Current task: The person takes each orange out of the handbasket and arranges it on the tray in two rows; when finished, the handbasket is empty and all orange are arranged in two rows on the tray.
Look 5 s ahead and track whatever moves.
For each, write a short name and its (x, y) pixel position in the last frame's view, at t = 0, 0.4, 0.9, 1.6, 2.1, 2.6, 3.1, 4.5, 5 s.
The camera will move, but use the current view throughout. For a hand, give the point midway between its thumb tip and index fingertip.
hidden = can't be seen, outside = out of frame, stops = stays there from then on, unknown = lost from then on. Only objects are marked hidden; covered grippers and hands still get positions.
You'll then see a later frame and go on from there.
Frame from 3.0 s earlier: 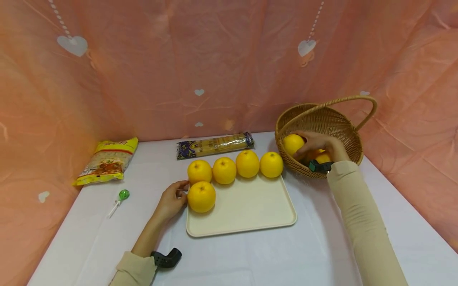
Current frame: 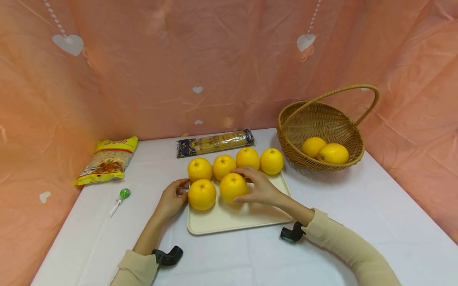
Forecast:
right hand: (230, 186) (227, 189) (228, 188) (226, 189) (238, 177) (268, 154) (296, 142) (311, 115) (312, 114)

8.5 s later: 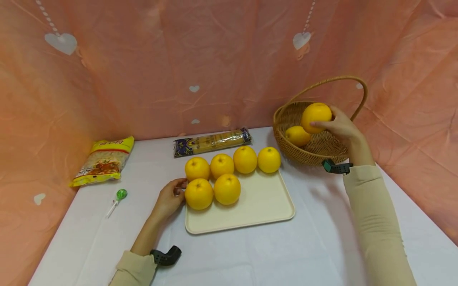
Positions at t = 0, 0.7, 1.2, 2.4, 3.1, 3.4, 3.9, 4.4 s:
orange: (316, 118) (311, 128) (294, 138) (258, 175) (254, 185) stops
right hand: (313, 114) (304, 125) (289, 134) (254, 174) (249, 184) (249, 185) (249, 186) (261, 172)

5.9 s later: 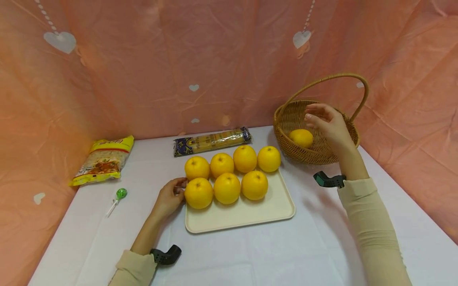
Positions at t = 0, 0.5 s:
right hand: (304, 112) (309, 102)

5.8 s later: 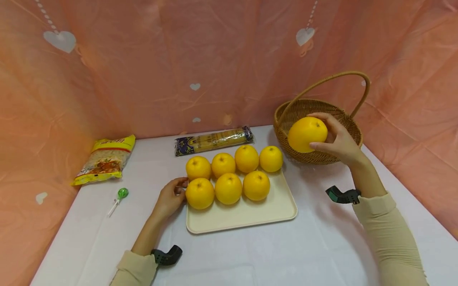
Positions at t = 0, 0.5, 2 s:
orange: (308, 134) (289, 170) (282, 181)
right hand: (306, 131) (287, 168) (279, 178)

